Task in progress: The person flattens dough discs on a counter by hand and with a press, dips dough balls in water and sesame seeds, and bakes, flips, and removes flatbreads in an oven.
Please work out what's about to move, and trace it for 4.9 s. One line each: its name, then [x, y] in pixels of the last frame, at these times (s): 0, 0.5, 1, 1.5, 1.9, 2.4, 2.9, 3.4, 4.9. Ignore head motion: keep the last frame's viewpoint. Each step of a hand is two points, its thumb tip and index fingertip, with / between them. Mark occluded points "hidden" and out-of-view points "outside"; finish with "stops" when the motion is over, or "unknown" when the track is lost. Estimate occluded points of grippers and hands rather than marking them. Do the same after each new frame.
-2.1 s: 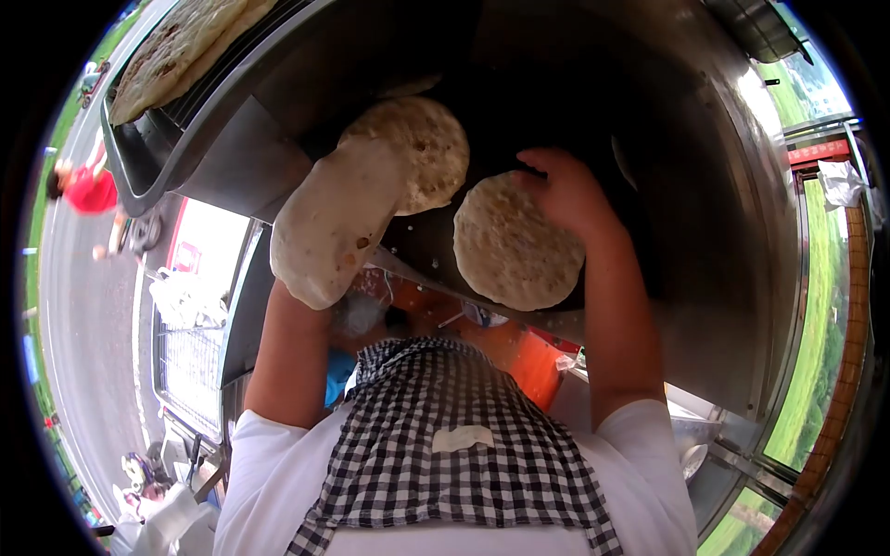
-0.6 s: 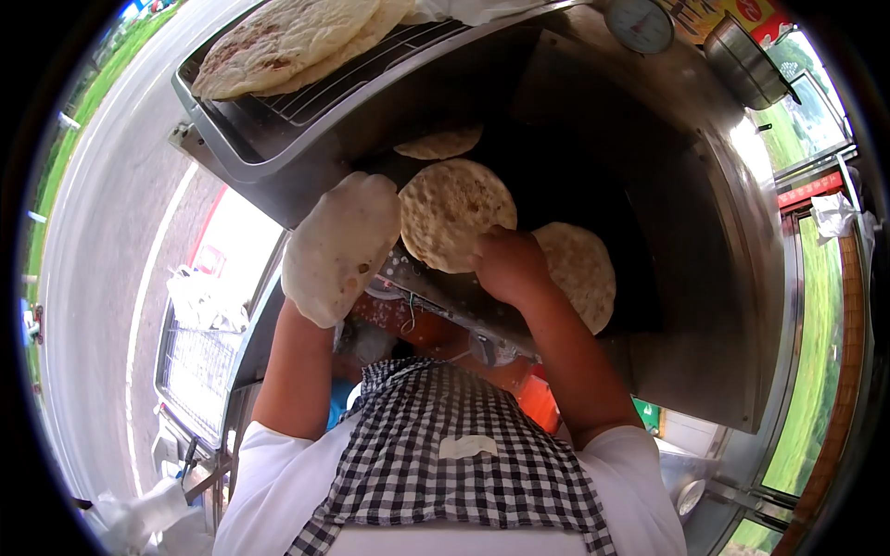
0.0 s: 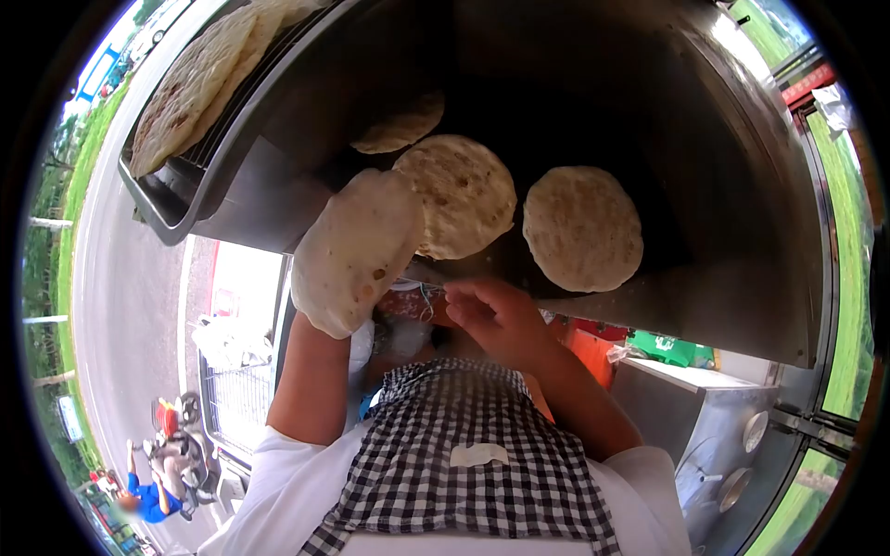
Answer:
pale raw dough disc: [356, 250] [403, 228] [418, 224] [436, 229] [433, 245] [346, 234] [298, 228] [279, 230] [240, 269]
left hand: [388, 250]/[373, 207] [434, 224]/[433, 180] [436, 212]/[440, 167] [461, 221]/[467, 175] [466, 237]/[486, 204] [390, 237]/[382, 184] [338, 227]/[328, 179] [306, 222]/[292, 177] [272, 251]/[272, 228]
right hand: [450, 313]/[451, 292] [468, 357]/[466, 351] [482, 342]/[479, 345] [514, 326]/[508, 328] [518, 314]/[520, 314] [519, 306]/[516, 308] [519, 306]/[504, 308] [501, 304]/[488, 308] [450, 308]/[442, 310]

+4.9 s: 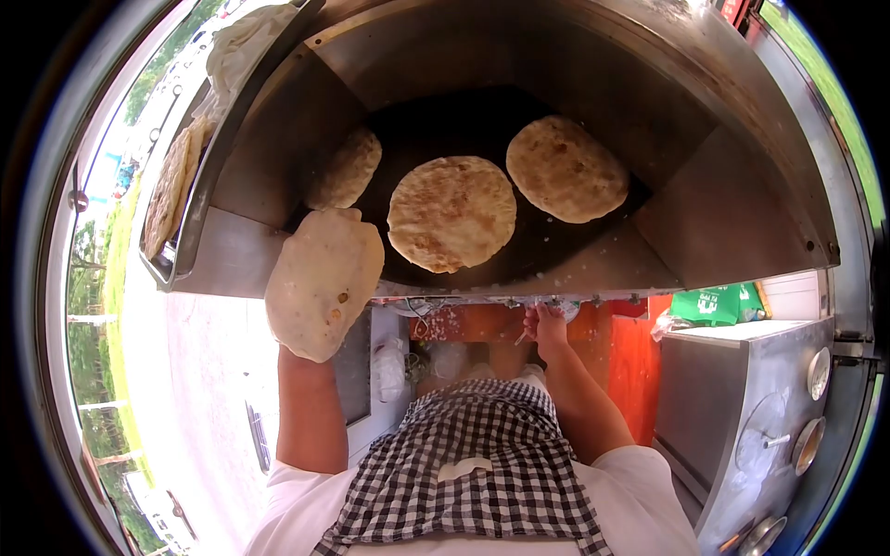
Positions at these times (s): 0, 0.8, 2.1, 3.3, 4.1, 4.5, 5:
pale raw dough disc: [324, 282] [298, 293] [267, 311] [243, 330] [242, 353] [234, 350] [241, 355]
round browned flatbread: [690, 180] [690, 180] [690, 180] [690, 180] [326, 227] [346, 240] [343, 247]
round browned flatbread: [348, 170] [348, 170] [348, 170] [338, 267] [243, 302] stops
left hand: [365, 255]/[363, 224] [311, 284]/[292, 248] [292, 295]/[274, 265] [259, 307]/[257, 295] [254, 334]/[245, 309] [244, 332]/[241, 322] [242, 332]/[243, 328]
right hand: [540, 303]/[531, 307] [517, 308]/[512, 312] [421, 343]/[426, 335] [396, 257]/[405, 240] [313, 293]/[321, 260] [327, 301]/[326, 273] [304, 298]/[305, 292]

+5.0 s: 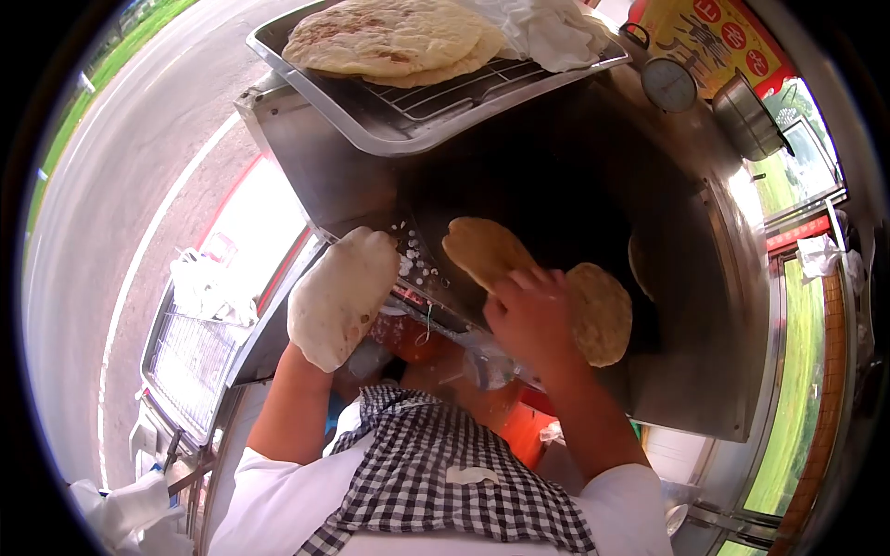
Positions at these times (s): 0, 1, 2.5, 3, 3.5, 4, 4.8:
pale raw dough disc: [342, 296] [608, 282] [667, 298] [633, 298] [681, 325] [682, 333] [668, 322]
round browned flatbread: [492, 256] outside outside outside outside outside hidden
left hand: [372, 271]/[376, 266] [508, 258]/[509, 257] [590, 326]/[604, 281] [586, 275]/[585, 229] [612, 319]/[627, 280] [564, 363]/[592, 325] [620, 348]/[638, 316]
right hand: [497, 298]/[501, 293] [716, 361]/[715, 346] [665, 409]/[656, 405] [649, 415]/[644, 410] [641, 414]/[636, 407] [635, 410]/[630, 403] [627, 415]/[621, 409]

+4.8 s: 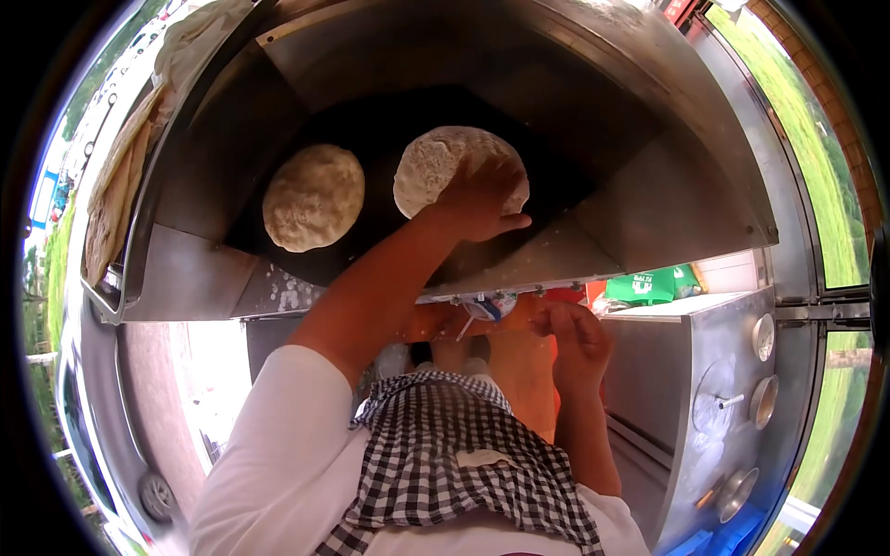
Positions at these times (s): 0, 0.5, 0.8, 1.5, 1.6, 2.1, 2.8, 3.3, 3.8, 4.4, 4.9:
pale raw dough disc: [460, 177] [490, 167] [528, 155] [526, 144] [526, 144] [526, 144] [526, 144] [526, 144] [526, 144] hidden hidden
left hand: [523, 222]/[522, 171] [525, 154]/[506, 118] [489, 202]/[475, 151] [492, 210]/[471, 159] [491, 208]/[475, 155] [386, 247]/[379, 205] [343, 284]/[330, 246] [419, 233]/[411, 194] [434, 211]/[423, 172] [440, 217]/[427, 178] [447, 222]/[436, 182]
right hand: [556, 310]/[546, 306] [573, 311]/[562, 307] [584, 313]/[574, 309] [575, 316]/[564, 312] [570, 313]/[561, 311] [500, 316]/[497, 319] [483, 296]/[480, 301] stops

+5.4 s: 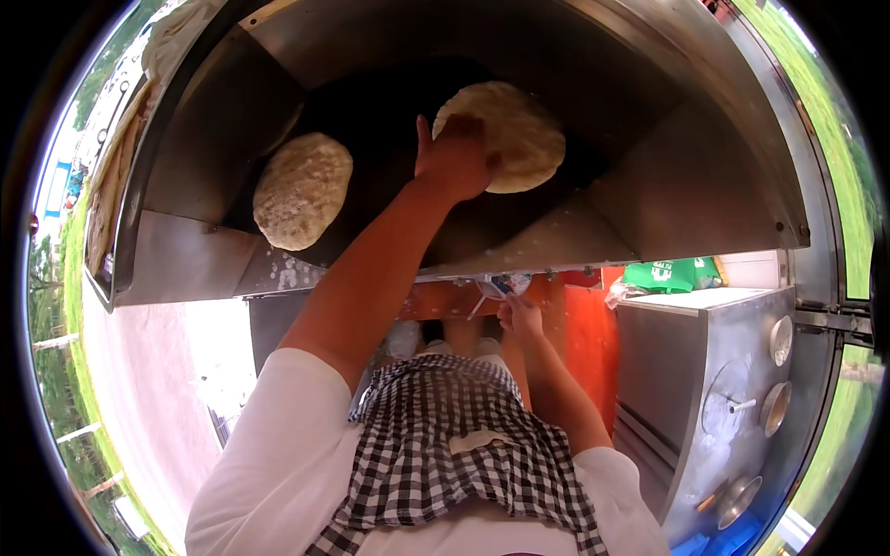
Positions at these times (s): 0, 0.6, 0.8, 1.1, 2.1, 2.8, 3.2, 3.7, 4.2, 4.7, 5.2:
round browned flatbread: [501, 136] [521, 121] [520, 116] [511, 108] [509, 73] stops
left hand: [497, 152]/[475, 120] [529, 142]/[520, 111] [537, 129]/[533, 100] [535, 138]/[527, 117] [273, 347]/[250, 317] [254, 314]/[232, 286] [259, 317]/[237, 287] [251, 321]/[229, 292] [297, 368]/[279, 344] [359, 418]/[347, 403] [362, 424]/[352, 411]
right hand: [511, 293]/[504, 302] [525, 303]/[518, 310] [528, 309]/[523, 317] [536, 320]/[533, 326] [384, 297]/[384, 291] [443, 314]/[441, 308] [463, 331]/[456, 319] [458, 334]/[457, 321] [433, 360]/[434, 353] [431, 368]/[437, 368] [426, 382]/[432, 385]

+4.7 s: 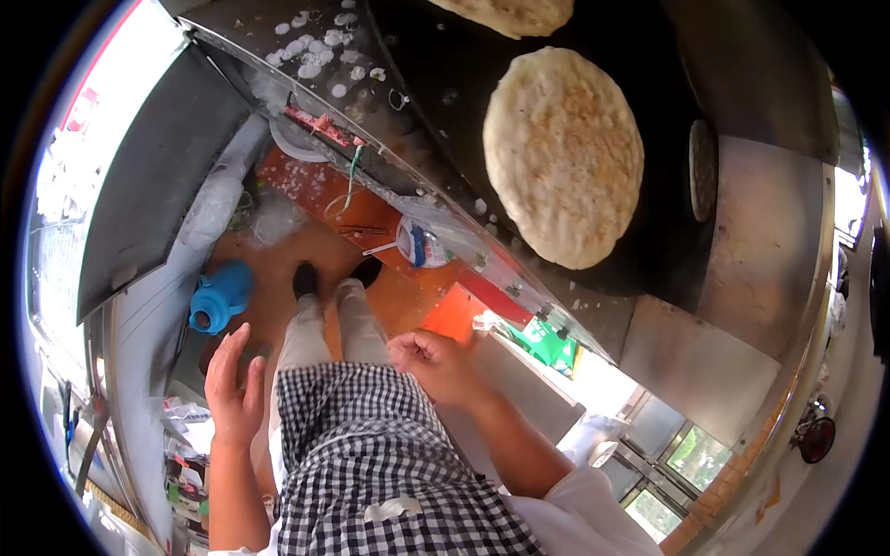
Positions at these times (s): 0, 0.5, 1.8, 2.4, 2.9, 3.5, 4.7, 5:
round browned flatbread: [508, 14] [508, 14] [508, 14] [511, 28] [486, 62] [503, 98] [533, 124] [543, 137]
left hand: [252, 361]/[244, 330] [242, 360]/[235, 333] [480, 428]/[545, 317] [642, 145]/[658, 70] [557, 149]/[606, 112] [531, 169]/[585, 157] [601, 189]/[635, 135] [602, 221]/[629, 168]
right hand: [394, 351]/[392, 348] [358, 349]/[357, 351] [517, 432]/[508, 423] [576, 426]/[567, 426] [564, 426]/[552, 422] [561, 421]/[545, 416] [550, 420]/[541, 404] [537, 425]/[529, 409]

